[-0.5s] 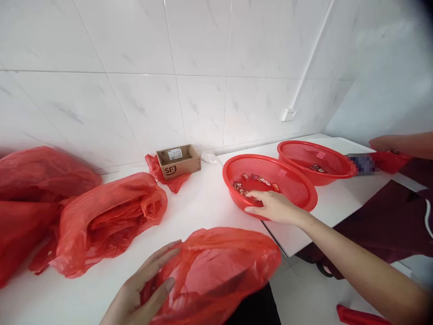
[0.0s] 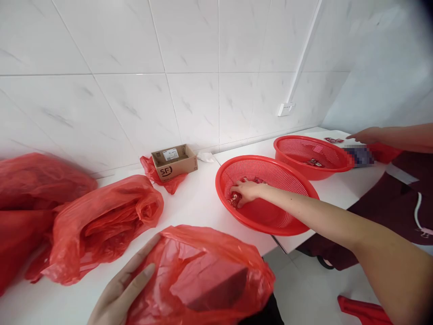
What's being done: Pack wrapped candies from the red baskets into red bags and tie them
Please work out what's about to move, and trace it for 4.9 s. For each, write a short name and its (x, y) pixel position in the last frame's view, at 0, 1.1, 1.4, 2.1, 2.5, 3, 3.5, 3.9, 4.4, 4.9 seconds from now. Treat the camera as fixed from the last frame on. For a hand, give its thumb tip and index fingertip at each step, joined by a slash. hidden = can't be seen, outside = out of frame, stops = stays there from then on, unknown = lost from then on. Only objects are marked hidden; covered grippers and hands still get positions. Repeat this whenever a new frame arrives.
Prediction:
red plastic bag: hidden (195, 269) (195, 268) (212, 246) (210, 249) (207, 256) (200, 257) (200, 257) (199, 263) (194, 265)
pair of dark red candy packets: (235, 198) (201, 244) (201, 246) (201, 250) (199, 250) (204, 250) stops
handful of small wrapped candies: (251, 183) (251, 183) (251, 183) (251, 183) (251, 183) (251, 183) (251, 182) (248, 177) (203, 242) (196, 267)
right hand: (241, 210)/(232, 196) (211, 238)/(197, 229) (213, 237)/(199, 226) (200, 249)/(198, 248) (200, 243)/(199, 243) (224, 205)/(221, 207) (242, 188)/(243, 179) (241, 170)/(239, 175) (198, 226)/(189, 222) unknown

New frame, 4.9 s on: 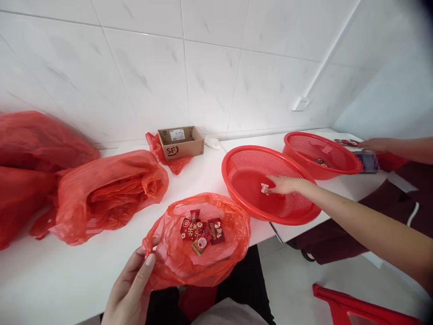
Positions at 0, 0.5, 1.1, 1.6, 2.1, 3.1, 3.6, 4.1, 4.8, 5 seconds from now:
red plastic bag: (200, 241) (197, 242) (199, 243) (192, 248) (156, 233) (156, 239) (122, 239) (173, 232) (186, 219) (189, 232)
pink and orange wrapped candies: (273, 187) (270, 186) (262, 185) (183, 257) hidden hidden hidden hidden hidden hidden
left hand: (155, 252)/(157, 240) (152, 253)/(154, 242) (154, 255)/(157, 243) (133, 263)/(139, 239) (83, 256)/(78, 206) (169, 168)/(178, 176) (142, 173)/(149, 195) (134, 196)/(153, 185) (143, 239)/(160, 239) (172, 219)/(184, 222)

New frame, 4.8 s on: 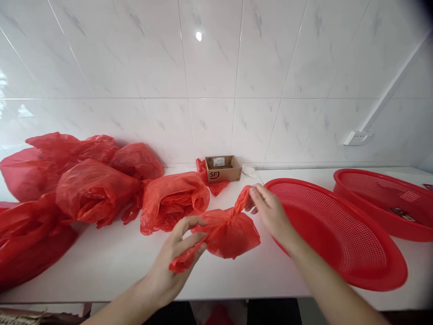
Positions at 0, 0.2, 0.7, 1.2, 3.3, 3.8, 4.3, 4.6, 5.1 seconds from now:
red plastic bag: (229, 233) (226, 250) (223, 250) (225, 251) hidden hidden hidden hidden hidden
red plastic bag: hidden hidden hidden hidden hidden hidden hidden (174, 178) (147, 180)
left hand: (202, 236)/(210, 242) (216, 231)/(224, 237) (205, 242)/(212, 245) (209, 241)/(216, 242) unknown
right hand: (249, 190)/(247, 204) (237, 220)/(234, 226) (240, 218)/(239, 226) (230, 224)/(230, 232) (232, 252)/(233, 252) (229, 255)/(230, 256) (230, 258)/(227, 259) stops

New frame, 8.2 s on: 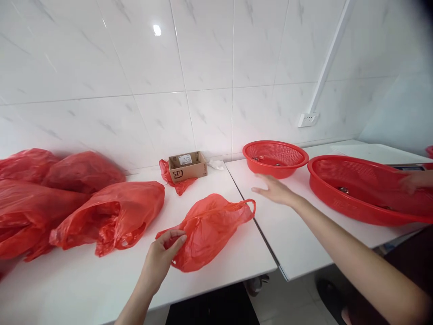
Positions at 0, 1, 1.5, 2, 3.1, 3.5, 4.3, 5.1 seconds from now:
red plastic bag: (206, 230) (196, 271) hidden hidden hidden hidden (181, 273) (172, 267)
handful of red wrapped candies: hidden (233, 199) (241, 205) (213, 204) (192, 254) stops
red candy packets with white label: hidden hidden (256, 223) (254, 215) (250, 199) (225, 191) (182, 213) (157, 266)
orange-red wrapped candy: hidden (233, 186) (233, 186) (233, 186) (233, 186) (233, 186) (233, 186) (230, 206)
left hand: (186, 233)/(185, 233) (164, 259)/(165, 239) unknown
right hand: (256, 189)/(256, 175) (230, 226)/(230, 212) (244, 208)/(243, 203) (199, 202)/(200, 208) (251, 208)/(252, 204) (224, 196)/(224, 188) (173, 226)/(180, 229) (235, 215)/(233, 213)

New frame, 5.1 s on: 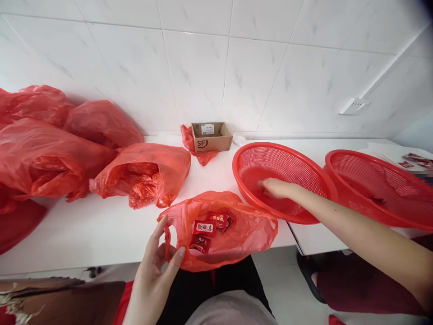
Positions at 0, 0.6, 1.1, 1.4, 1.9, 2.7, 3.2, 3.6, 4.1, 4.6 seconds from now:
red plastic bag: (218, 232) (208, 236) (215, 238) (190, 219) (210, 234) (207, 213) (211, 203) (219, 214) (204, 214) (218, 240)
orange-red wrapped candy: (261, 185) (201, 248) (201, 248) hidden hidden hidden hidden hidden hidden hidden
left hand: (183, 244)/(165, 217) (174, 245)/(151, 217) (164, 257)/(160, 244) unknown
right hand: (262, 194)/(259, 192) (232, 225)/(220, 223) (272, 235)/(273, 217) (296, 183)/(293, 169) (282, 140)/(280, 129) (218, 163)/(202, 149) (228, 173)/(214, 161) (217, 180)/(213, 192) (261, 207)/(262, 224) (230, 230)/(227, 209)

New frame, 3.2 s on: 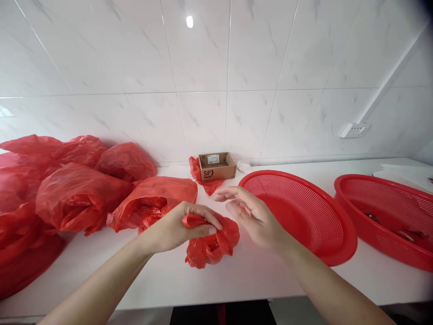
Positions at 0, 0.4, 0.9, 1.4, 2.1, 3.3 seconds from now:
red plastic bag: (213, 242) (222, 253) (210, 251) (225, 282) (217, 263) (215, 259)
left hand: (215, 227)/(221, 232) (208, 218)/(222, 212) (165, 260)/(171, 258) (210, 264)/(220, 251) (204, 259)/(210, 241) (198, 251)/(204, 243)
right hand: (227, 213)/(215, 202) (219, 217)/(217, 229) (265, 245)/(269, 265) (238, 270)/(233, 245) (223, 257)/(223, 235) (237, 255)/(230, 234)

